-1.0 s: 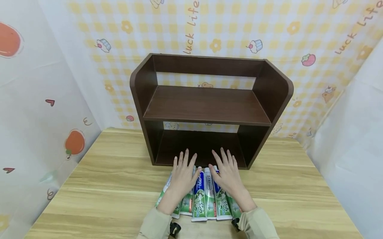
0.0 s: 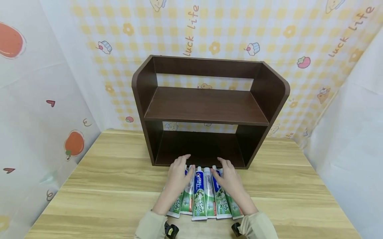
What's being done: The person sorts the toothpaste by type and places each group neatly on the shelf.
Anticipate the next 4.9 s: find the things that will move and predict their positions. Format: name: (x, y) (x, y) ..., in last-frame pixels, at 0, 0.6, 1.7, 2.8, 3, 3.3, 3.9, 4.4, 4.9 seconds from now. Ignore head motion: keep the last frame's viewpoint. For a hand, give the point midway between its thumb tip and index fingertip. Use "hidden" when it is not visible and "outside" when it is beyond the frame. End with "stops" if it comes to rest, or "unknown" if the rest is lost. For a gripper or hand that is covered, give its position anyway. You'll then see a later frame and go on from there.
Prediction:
silver and green toothpaste tube: (233, 202) (233, 202) (233, 202) (233, 202) (229, 194) (229, 195) (228, 194) stops
left hand: (189, 161) (171, 155) (146, 151) (147, 144) stops
right hand: (213, 165) (214, 168) (223, 175) (226, 184) (226, 188) stops

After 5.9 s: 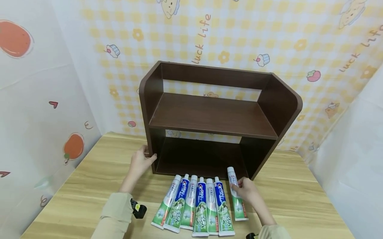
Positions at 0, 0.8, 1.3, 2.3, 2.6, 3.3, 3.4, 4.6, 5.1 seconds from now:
silver and green toothpaste tube: (236, 194) (232, 176) (229, 171) (229, 161) stops
right hand: (233, 188) (230, 171) (228, 165) (228, 154) (228, 154) (228, 158) (229, 158) (227, 166) (223, 174)

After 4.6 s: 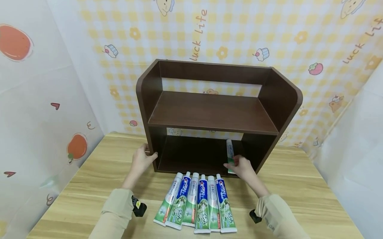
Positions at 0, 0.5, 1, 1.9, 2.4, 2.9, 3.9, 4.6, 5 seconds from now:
blue and green Crest toothpaste tube: (224, 203) (224, 203) (224, 203) (224, 203) (224, 203) (226, 203) (235, 195) (242, 183) (246, 171)
right hand: (228, 163) (224, 171) (220, 183) (220, 198) (221, 202) (223, 201) (231, 192) (238, 179) (243, 167)

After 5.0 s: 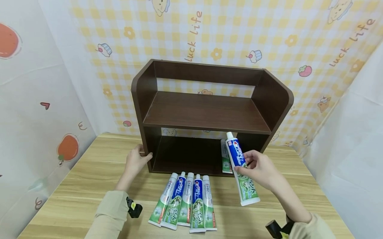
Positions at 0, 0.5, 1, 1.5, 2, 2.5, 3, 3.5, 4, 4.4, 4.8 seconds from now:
blue and green Crest toothpaste tube: (241, 169) (244, 151) (244, 130) (243, 116) (241, 110) stops
right hand: (238, 165) (241, 146) (242, 126) (242, 113) (241, 107) (240, 108) (239, 108) (242, 108) (240, 115) (240, 124) (240, 137)

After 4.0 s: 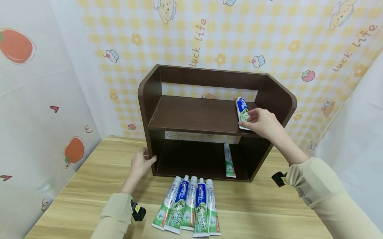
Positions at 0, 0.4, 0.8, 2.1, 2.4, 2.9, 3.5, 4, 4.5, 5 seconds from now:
silver and green toothpaste tube: (212, 207) (212, 207) (212, 207) (212, 207) (212, 207) (212, 207) (212, 206) (212, 207) (215, 207) (216, 200)
right hand: (243, 119) (243, 127) (243, 140) (221, 185) (217, 193) (211, 199) (209, 202) (210, 203) (213, 203) (214, 196)

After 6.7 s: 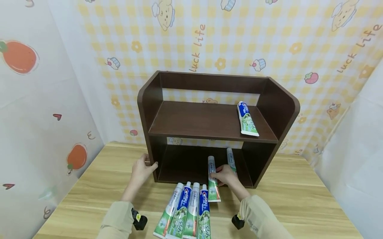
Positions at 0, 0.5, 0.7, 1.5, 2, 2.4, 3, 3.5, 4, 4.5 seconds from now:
silver and green toothpaste tube: (213, 179) (212, 172) (211, 169) (210, 166) (212, 166) (215, 165) stops
right hand: (211, 175) (211, 169) (209, 167) (208, 163) (210, 163) (212, 163) (214, 164) (216, 165) (216, 166) (213, 173)

